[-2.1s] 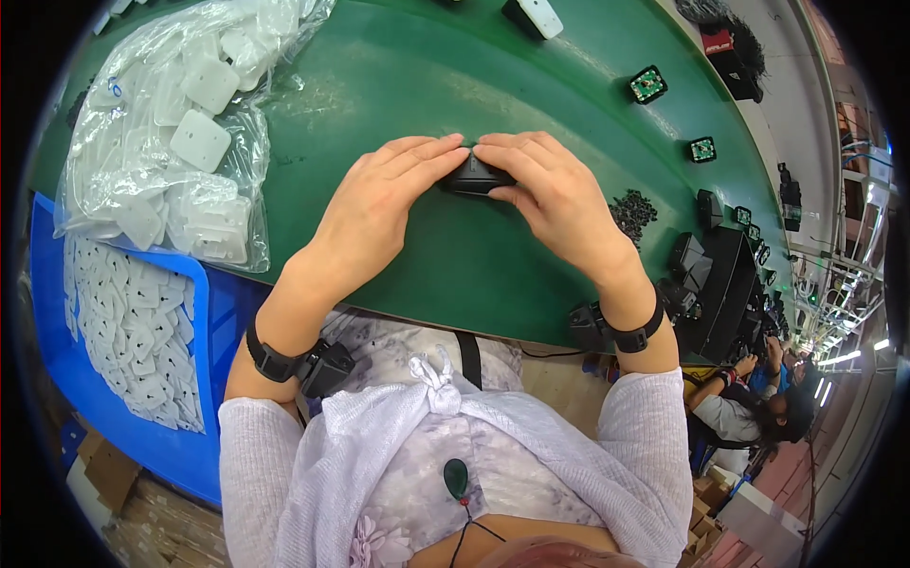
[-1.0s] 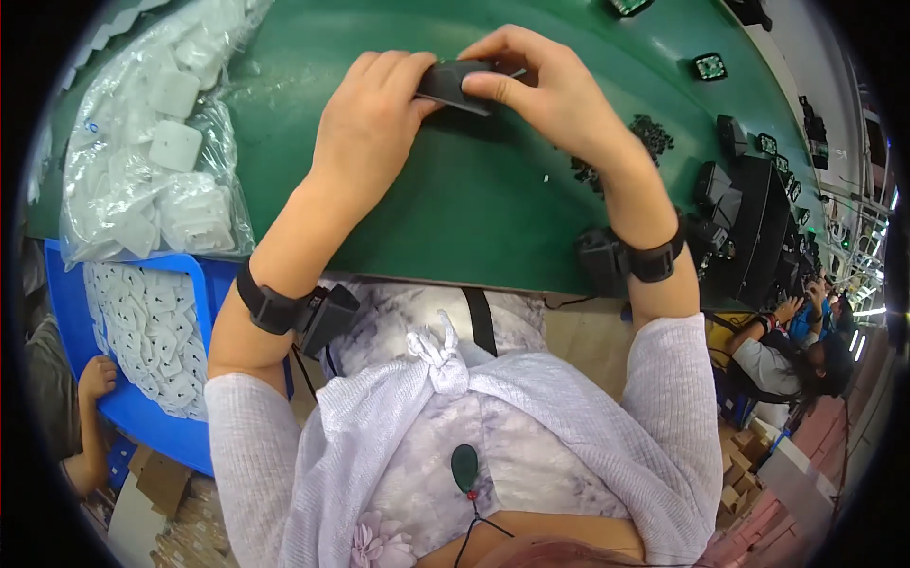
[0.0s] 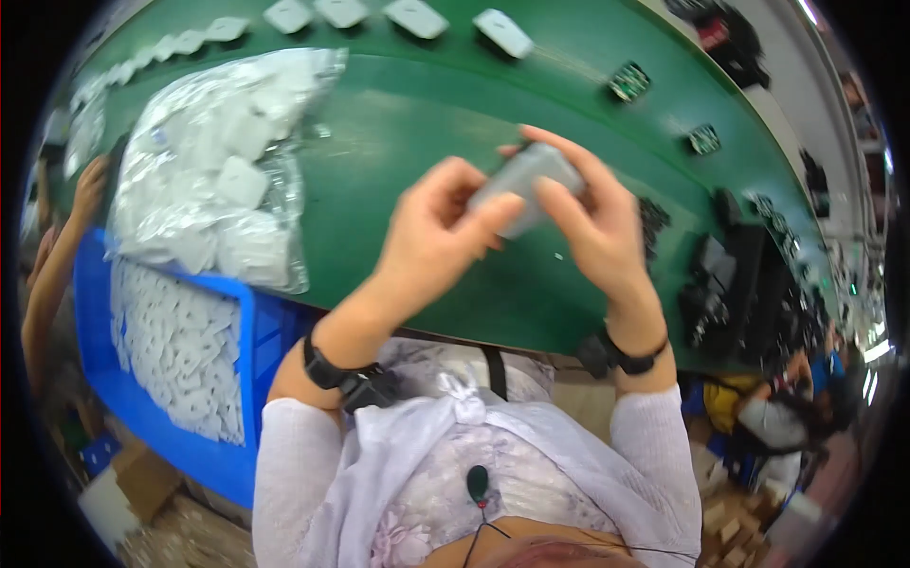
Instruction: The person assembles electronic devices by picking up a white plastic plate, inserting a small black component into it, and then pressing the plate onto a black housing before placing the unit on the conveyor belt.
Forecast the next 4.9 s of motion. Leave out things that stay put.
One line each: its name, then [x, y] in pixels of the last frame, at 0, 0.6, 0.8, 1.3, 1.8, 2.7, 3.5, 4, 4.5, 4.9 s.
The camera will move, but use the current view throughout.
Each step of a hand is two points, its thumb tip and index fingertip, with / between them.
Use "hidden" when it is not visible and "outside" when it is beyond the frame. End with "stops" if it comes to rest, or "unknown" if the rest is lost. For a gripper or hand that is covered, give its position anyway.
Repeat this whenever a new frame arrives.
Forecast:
black housing: [520, 153] [723, 353] [717, 380] hidden hidden [515, 54] stops
white plastic plate: [525, 189] [740, 470] [735, 493] [590, 160] [569, 73] [527, 44] stops
white plastic plate: [240, 182] [240, 182] [240, 182] [240, 182] [240, 182] [258, 137] [540, 147] [541, 186] [540, 161] [551, 164]
left hand: [521, 201]/[501, 200] [677, 434]/[742, 355] [686, 458]/[755, 391] [585, 167]/[574, 134] [420, 164]/[411, 142] [246, 177]/[247, 155] [525, 173]/[542, 155] [526, 191]/[531, 167] [520, 162]/[526, 168] [527, 178]/[531, 172]
right hand: [547, 189]/[538, 136] [711, 431]/[783, 299] [736, 427]/[798, 329] [617, 179]/[636, 122] [578, 67]/[575, 51] [566, 176]/[573, 171] [556, 177]/[557, 158] [574, 168]/[581, 162] [568, 177]/[578, 172] [551, 182]/[560, 183]

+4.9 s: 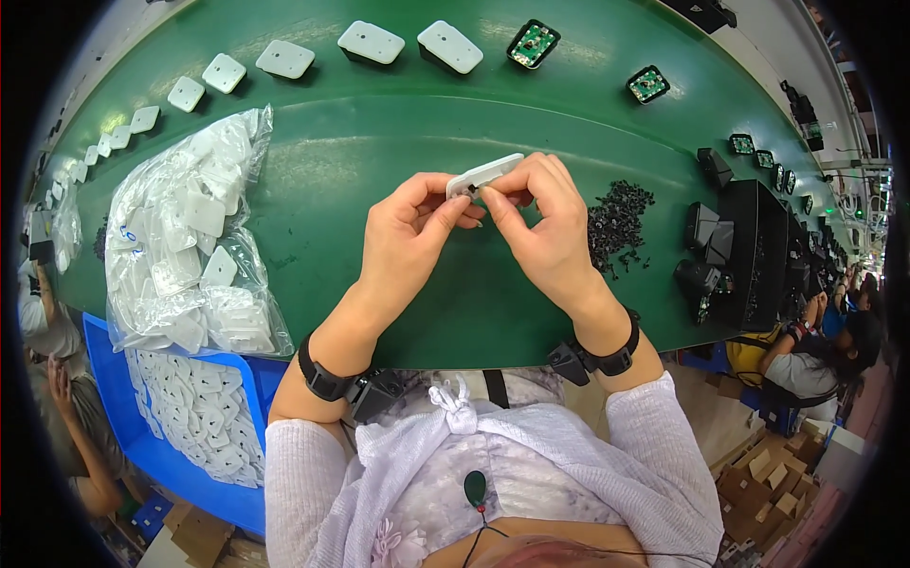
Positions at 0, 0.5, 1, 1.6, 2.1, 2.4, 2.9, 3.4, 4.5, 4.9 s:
black housing: [532, 44] [532, 44] [532, 44] [522, 69] [455, 186] [408, 227] [418, 220] [412, 228] [435, 192] [512, 44]
white plastic plate: [483, 176] [479, 188] [467, 189] [417, 204] [423, 213] [418, 236] hidden hidden [467, 211] [535, 63]
small black component: [472, 189] [473, 192] [453, 186] [416, 201] [431, 211] hidden hidden hidden hidden hidden
left hand: [463, 197]/[468, 187] [462, 200]/[458, 198] [418, 178]/[431, 168] [430, 217]/[403, 174] [385, 230]/[398, 178] [373, 237]/[401, 196] [375, 249]/[408, 202] [364, 241]/[401, 195] [447, 235]/[448, 214] [228, 256]/[215, 247]
right hand: [491, 193]/[500, 192] [495, 192]/[513, 167] [486, 174]/[500, 155] [520, 65]/[531, 42] [495, 194]/[477, 153] [451, 227]/[418, 195] [462, 225]/[421, 200] [448, 225]/[418, 196] [463, 208]/[456, 159] [537, 53]/[529, 27]

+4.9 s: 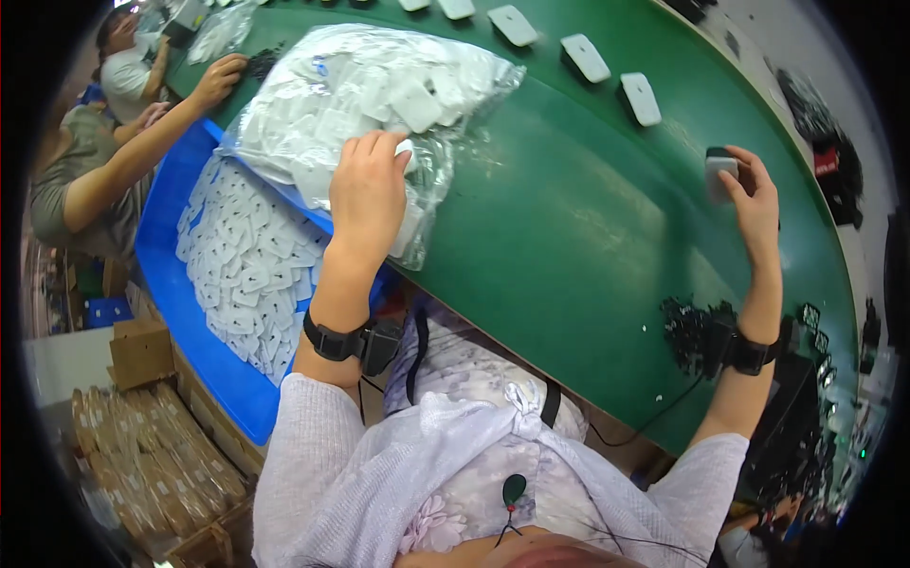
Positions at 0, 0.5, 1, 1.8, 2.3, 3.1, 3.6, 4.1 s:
black housing: [718, 156] [696, 159] [671, 134] stops
white plastic plate: [722, 179] [710, 156] [683, 129] stops
white plastic plate: [402, 151] [429, 132] [458, 113] [638, 229] [654, 241] stops
small black component: hidden hidden hidden hidden [664, 246] [645, 242] [648, 237] [647, 232]
left hand: [413, 153]/[408, 137] [382, 148]/[360, 151] [436, 120]/[433, 104] [632, 210]/[626, 208] [641, 237]/[656, 229] [641, 247]/[645, 238] [644, 237]/[642, 237] [639, 217]/[645, 221]
right hand: [725, 172]/[729, 149] [711, 148]/[710, 133] [758, 301]/[767, 286] [710, 376]/[717, 376] [676, 257]/[676, 241] [656, 252]/[662, 254] [666, 248]/[682, 248] [663, 250]/[672, 243]

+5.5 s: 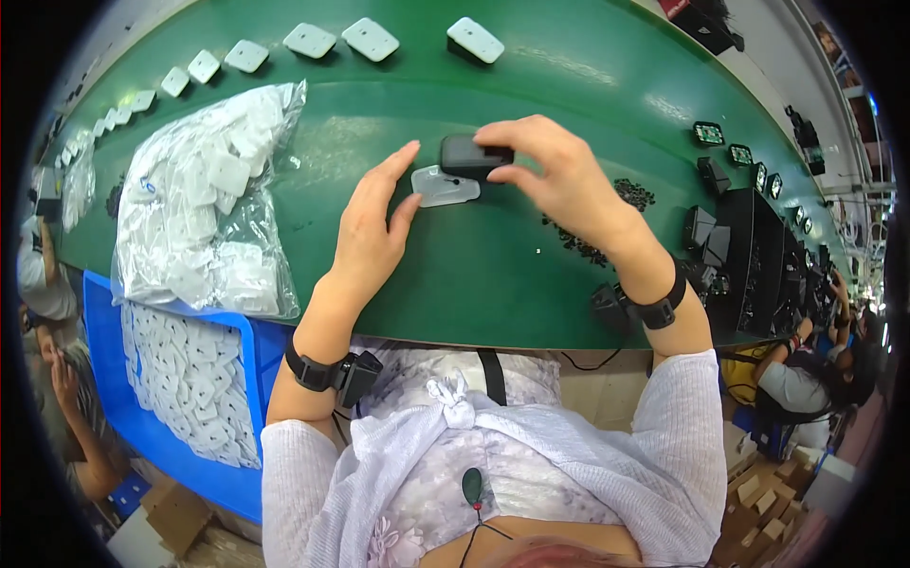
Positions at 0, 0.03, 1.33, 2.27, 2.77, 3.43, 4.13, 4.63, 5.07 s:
black housing: [476, 156] [463, 168] [443, 154] [519, 65] [483, 59] stops
white plastic plate: [444, 185] [444, 185] [464, 181] [532, 56] [494, 48] stops
white plastic plate: [227, 173] [227, 173] [227, 173] [246, 151] [259, 137] [475, 148] [456, 140] [461, 139] [467, 141]
handful of small black components: hidden hidden hidden hidden hidden hidden hidden [770, 261] [670, 208]
left hand: [414, 200]/[424, 154] [412, 199]/[420, 152] [443, 208]/[451, 193] [213, 192]/[216, 151] [257, 151]/[251, 128] [455, 152]/[467, 123] [435, 140]/[442, 115] [442, 139]/[449, 113] [446, 141]/[458, 117]
right hand: [501, 171]/[489, 137] [490, 181]/[472, 148] [465, 182]/[459, 135] [529, 45]/[525, 28] [629, 145]/[632, 130] [601, 194]/[621, 174] [727, 237]/[738, 239] [782, 247]/[768, 243] [663, 166]/[653, 180]

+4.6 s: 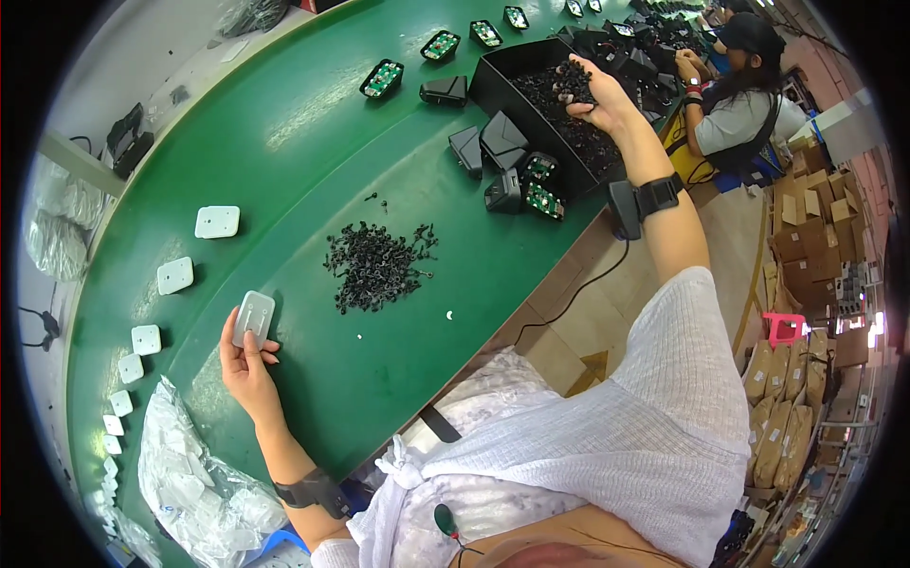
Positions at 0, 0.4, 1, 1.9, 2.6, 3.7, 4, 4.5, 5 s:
white plastic plate: [253, 319] [256, 319] [261, 316] [266, 320] [254, 321] [266, 317] [261, 320] [278, 329] [255, 359]
handful of small black components: [572, 82] [403, 192] [361, 236] stops
small black component: hidden hidden hidden [353, 229] [263, 330] [269, 332] [265, 334] [254, 347] [246, 358]
left hand: [247, 330]/[235, 308] [250, 330]/[239, 307] [257, 328]/[245, 309] [263, 332]/[252, 314] [267, 339]/[256, 325] [279, 337]/[271, 321] [269, 339]/[269, 334] [277, 346]/[279, 340] [228, 347]/[234, 341]
right hand: [574, 55]/[559, 67] [373, 161]/[385, 174] [374, 203]/[375, 193] [358, 231]/[355, 217] [272, 325]/[271, 315] [281, 325]/[282, 315] [277, 324]/[281, 318] [287, 333]/[285, 309] [469, 151]/[432, 150]

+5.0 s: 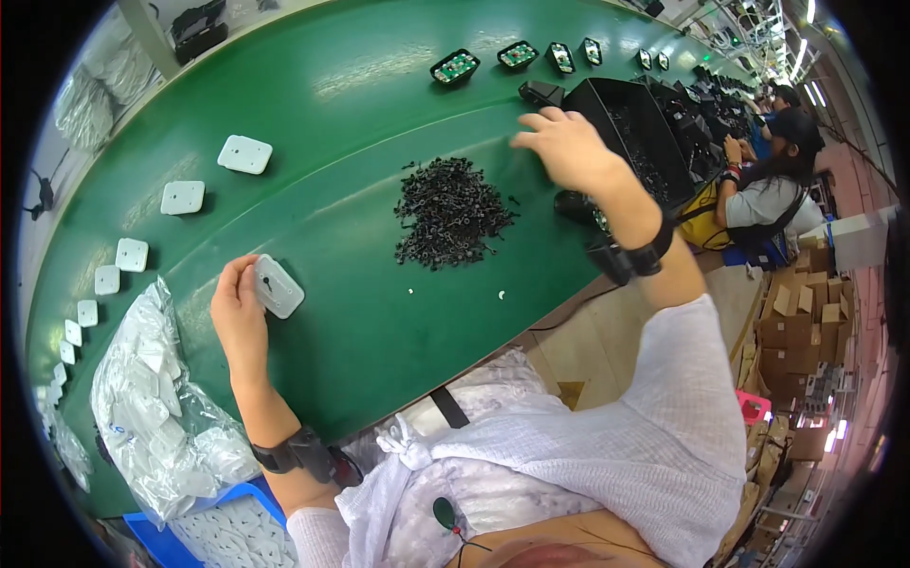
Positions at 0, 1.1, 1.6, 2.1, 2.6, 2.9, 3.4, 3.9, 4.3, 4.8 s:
white plastic plate: [276, 287] [286, 300] [296, 317] hidden hidden hidden [272, 273] [234, 291] [238, 301] hidden
black housing: hidden [287, 272] [273, 313] [275, 320] [277, 315] [283, 298] [228, 280] [191, 298] [217, 306] [249, 316]
small black component: [267, 283] [290, 295] hidden hidden hidden hidden hidden hidden hidden hidden
left hand: [249, 266]/[256, 261] [275, 327]/[250, 290] [272, 337]/[264, 297] [281, 343]/[265, 303] [284, 337]/[265, 294] [286, 315]/[257, 284] [263, 303]/[279, 286] [245, 336]/[211, 301] [238, 320]/[234, 293] [265, 333]/[246, 293]
right hand: [554, 155]/[520, 143] [322, 258]/[284, 240] [308, 294]/[272, 287] [312, 297]/[273, 292] [311, 287]/[273, 283] [297, 276]/[262, 264] [260, 276]/[244, 242] [224, 283]/[212, 260] [225, 287]/[222, 265] [280, 315]/[249, 278]

